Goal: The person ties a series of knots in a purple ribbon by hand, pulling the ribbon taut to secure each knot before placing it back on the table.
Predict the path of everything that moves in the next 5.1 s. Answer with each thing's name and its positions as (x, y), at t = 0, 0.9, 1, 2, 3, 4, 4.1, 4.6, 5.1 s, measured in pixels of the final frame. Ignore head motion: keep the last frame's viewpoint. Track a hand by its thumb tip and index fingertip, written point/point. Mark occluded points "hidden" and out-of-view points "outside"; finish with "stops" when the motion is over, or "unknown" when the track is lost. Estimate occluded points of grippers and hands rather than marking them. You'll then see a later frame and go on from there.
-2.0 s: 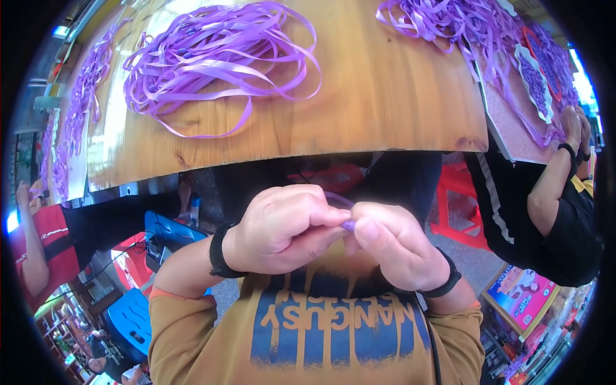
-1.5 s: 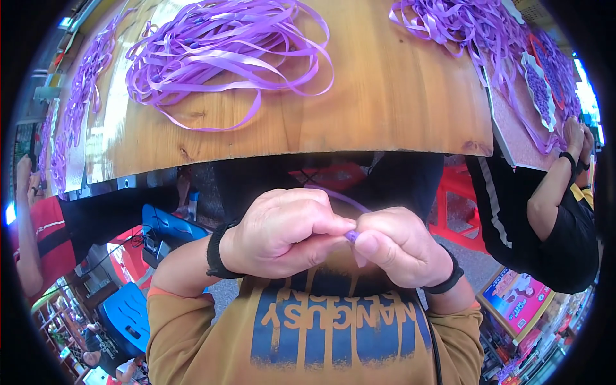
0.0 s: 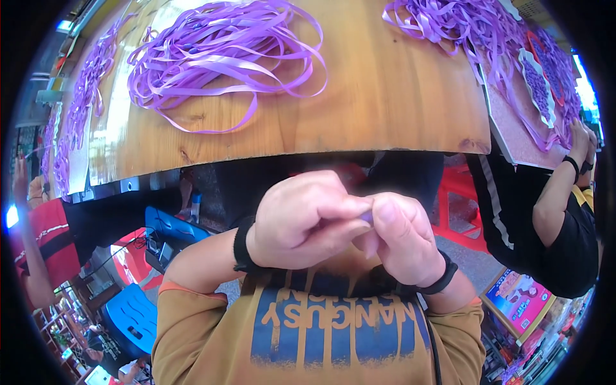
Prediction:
purple ribbon with beads: (367, 217) (360, 208) (360, 207) (351, 211) (343, 212) (350, 213) (357, 226) (347, 218) (320, 153)
left hand: (355, 225)/(370, 205) (349, 204)/(365, 191) (349, 204)/(365, 191) (343, 212)/(352, 204) (332, 211)/(337, 204) (342, 230)/(365, 226) (346, 231)/(363, 219) (304, 212)/(321, 184) (179, 116)/(210, 85)
right hand: (383, 200)/(347, 234) (382, 189)/(362, 234) (382, 187)/(361, 232) (369, 200)/(344, 226) (355, 211)/(345, 215) (374, 218)/(355, 257) (372, 211)/(349, 246) (374, 231)/(369, 244) (449, 207)/(440, 202)

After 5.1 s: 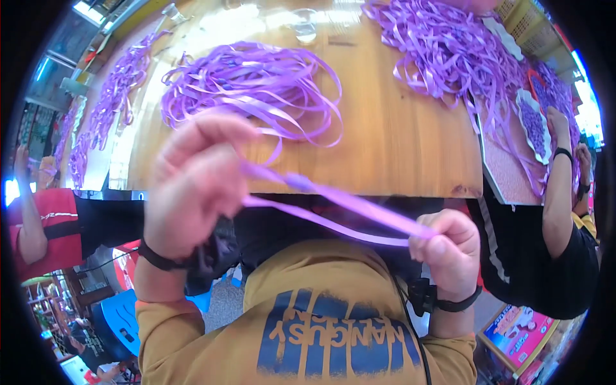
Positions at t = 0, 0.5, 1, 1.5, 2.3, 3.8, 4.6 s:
purple ribbon with beads: (332, 197) (233, 95) hidden hidden hidden hidden hidden
purple ribbon with beads: hidden hidden hidden (444, 87) (418, 181) (375, 220) (369, 221)
left hand: (226, 155)/(251, 133) (189, 86)/(187, 73) (448, 127)/(439, 111) (442, 104)/(436, 92) (363, 280)/(391, 265) (333, 294)/(362, 274) (335, 249)/(354, 228)
right hand: (433, 242)/(427, 238) (450, 221)/(439, 191) (432, 250)/(424, 236) (440, 239)/(433, 230) (445, 223)/(416, 200) (432, 245)/(394, 241) (400, 233)/(393, 227)

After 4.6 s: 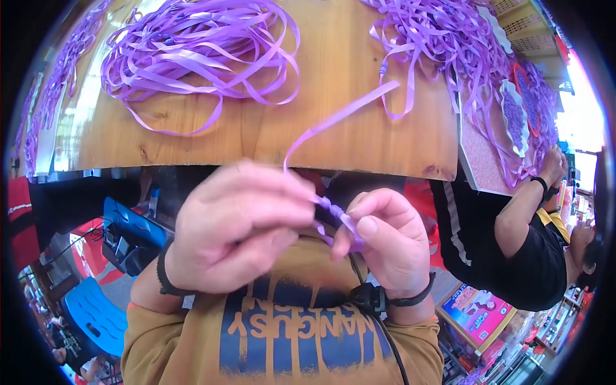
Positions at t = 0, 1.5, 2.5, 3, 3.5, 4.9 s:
purple ribbon with beads: (325, 205) (321, 241) (308, 247) (307, 237) (309, 252) (329, 240)
left hand: (282, 241)/(307, 216) (277, 240)/(282, 240) (295, 255)/(302, 234) (301, 248)/(304, 243) (294, 261)/(299, 255) (311, 247)/(319, 242)
right hand: (363, 220)/(355, 212) (352, 249)/(348, 227) (317, 250)/(315, 240) (303, 255)/(303, 248) (319, 253)/(316, 242) (335, 238)/(340, 232)

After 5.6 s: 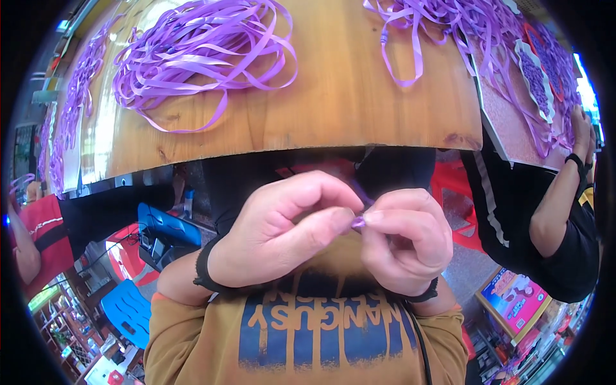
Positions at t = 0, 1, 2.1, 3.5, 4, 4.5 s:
purple ribbon with beads: (358, 221) (336, 227) (345, 211) (357, 218) (344, 225) (338, 214)
left hand: (339, 216)/(352, 211) (314, 228)/(318, 223) (312, 229)/(333, 212) (201, 208)/(203, 206) (326, 249)/(327, 240) (300, 233)/(297, 227)
right hand: (363, 221)/(373, 217) (347, 232)/(346, 226) (341, 232)/(347, 234) (545, 217)/(536, 213) (367, 250)/(357, 203) (374, 234)/(373, 194)

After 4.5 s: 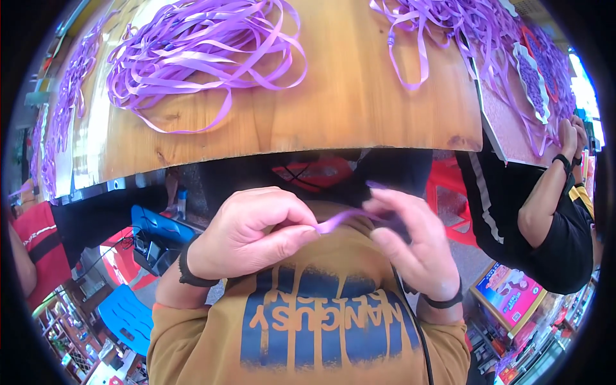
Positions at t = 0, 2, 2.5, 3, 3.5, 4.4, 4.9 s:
purple ribbon with beads: (346, 216) (332, 219) (332, 228) (335, 229) (337, 240) (339, 241) (343, 239)
left hand: (310, 236)/(306, 230) (321, 228)/(322, 224) (321, 237)/(323, 230) (319, 234)/(323, 230) (324, 248)/(323, 242) (328, 250)/(329, 245) (324, 240)/(332, 233)
right hand: (382, 234)/(380, 194) (334, 222)/(335, 208) (342, 230)/(343, 224) (346, 230)/(343, 217) (348, 239)/(350, 234) (350, 246)/(351, 245) (351, 241)/(354, 240)

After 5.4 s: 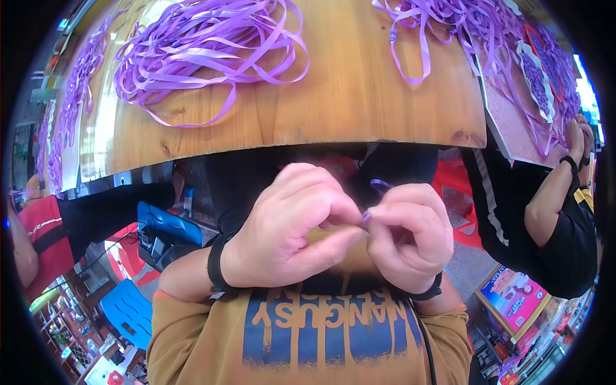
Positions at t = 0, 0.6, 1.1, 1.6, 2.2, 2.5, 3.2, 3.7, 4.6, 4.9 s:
purple ribbon with beads: (367, 218) (367, 233) (357, 235) (344, 228) (339, 215) (348, 229) (366, 257) (348, 266) (228, 177) (239, 209)
left hand: (346, 229)/(347, 220) (344, 226)/(357, 222) (334, 222)/(352, 225) (314, 220)/(330, 219) (302, 214)/(317, 196) (339, 230)/(330, 228) (336, 277)/(322, 276) (306, 293)/(295, 289) (101, 165)/(116, 141) (169, 262)/(174, 172)
right hand: (370, 218)/(376, 209) (366, 234)/(374, 230) (360, 236)/(365, 231) (344, 232)/(351, 225) (357, 221)/(358, 217) (373, 218)/(379, 221) (381, 241)/(389, 247) (379, 256)/(377, 250) (461, 238)/(461, 211) (332, 245)/(358, 226)

